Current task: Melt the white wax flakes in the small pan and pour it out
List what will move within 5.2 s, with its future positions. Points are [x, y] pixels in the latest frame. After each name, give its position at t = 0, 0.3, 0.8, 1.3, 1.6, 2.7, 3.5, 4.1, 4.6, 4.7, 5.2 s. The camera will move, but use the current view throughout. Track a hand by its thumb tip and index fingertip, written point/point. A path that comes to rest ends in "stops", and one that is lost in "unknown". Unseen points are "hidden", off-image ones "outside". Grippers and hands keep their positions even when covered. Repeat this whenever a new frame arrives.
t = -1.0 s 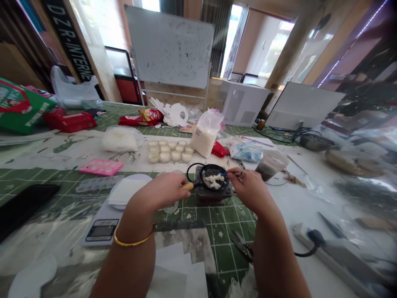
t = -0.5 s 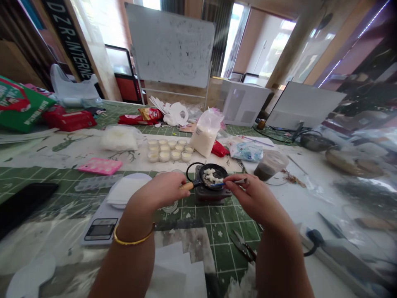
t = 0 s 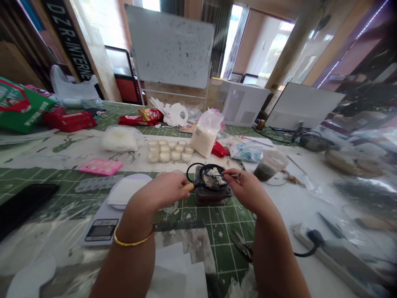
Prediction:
thin blue stirring spoon: [226, 175] [226, 172] [229, 180] [231, 178] [230, 178] [226, 173] [231, 177] [229, 176] [229, 176] [235, 174] [230, 175]

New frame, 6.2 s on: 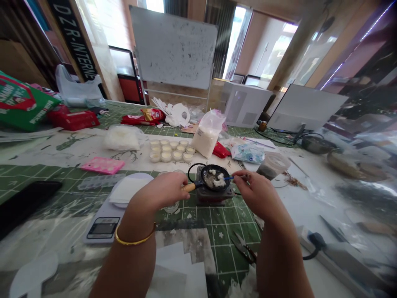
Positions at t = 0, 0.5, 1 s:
thin blue stirring spoon: [234, 177] [224, 181] [228, 173]

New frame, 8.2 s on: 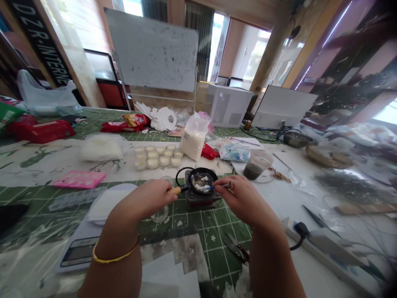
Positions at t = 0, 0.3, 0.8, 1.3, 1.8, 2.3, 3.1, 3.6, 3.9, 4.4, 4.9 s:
thin blue stirring spoon: [217, 185] [219, 186] [210, 180] [221, 184] [219, 174] [212, 181] [216, 181] [211, 188] [216, 188] [213, 177] [220, 183]
right hand: [216, 182]/[211, 185] [216, 183]/[211, 185] [216, 182]/[210, 182] [218, 182]/[214, 184] [220, 175]/[216, 175] [215, 180]/[210, 179] [215, 184]/[210, 184] [212, 184]/[208, 185] [214, 183]/[211, 185] [215, 179]/[212, 182] [215, 180]/[213, 184]

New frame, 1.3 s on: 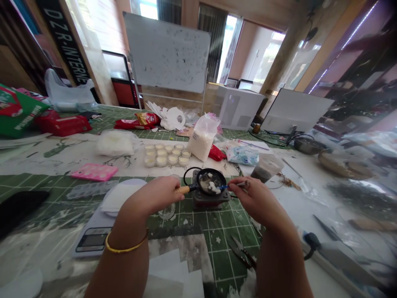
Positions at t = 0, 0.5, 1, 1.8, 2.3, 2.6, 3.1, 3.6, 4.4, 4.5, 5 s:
thin blue stirring spoon: [230, 185] [227, 176] [221, 182] [225, 182] [220, 188] [224, 189] [222, 177] [228, 184] [230, 175] stops
right hand: [227, 183]/[222, 185] [229, 176]/[224, 176] [224, 181]/[219, 180] [224, 185]/[218, 184] [221, 184]/[216, 185] [223, 184]/[219, 186] [224, 180]/[221, 182] [224, 181]/[221, 184] [231, 172]/[229, 173] [231, 171]/[230, 173] [236, 168]/[237, 173]

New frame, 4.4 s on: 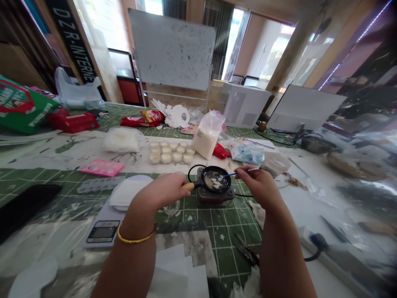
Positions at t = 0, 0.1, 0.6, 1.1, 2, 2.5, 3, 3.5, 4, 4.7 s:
right hand: [237, 170]/[235, 172] [237, 169]/[236, 172] [242, 167]/[243, 172] [242, 166]/[247, 174] [243, 171]/[242, 174] [234, 176]/[232, 178] [231, 173]/[229, 175] [231, 176]/[228, 178] [231, 178]/[228, 179] [233, 174]/[229, 174]

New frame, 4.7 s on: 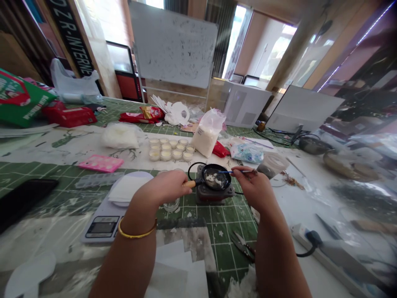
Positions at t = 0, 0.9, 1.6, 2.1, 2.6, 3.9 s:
thin blue stirring spoon: [234, 172] [229, 175] [233, 174] [231, 181] [232, 171] [231, 176]
right hand: [234, 172]/[230, 171] [233, 176]/[228, 176] [232, 175]/[228, 176] [231, 177]/[227, 180] [233, 173]/[229, 175] [231, 175]/[227, 175]

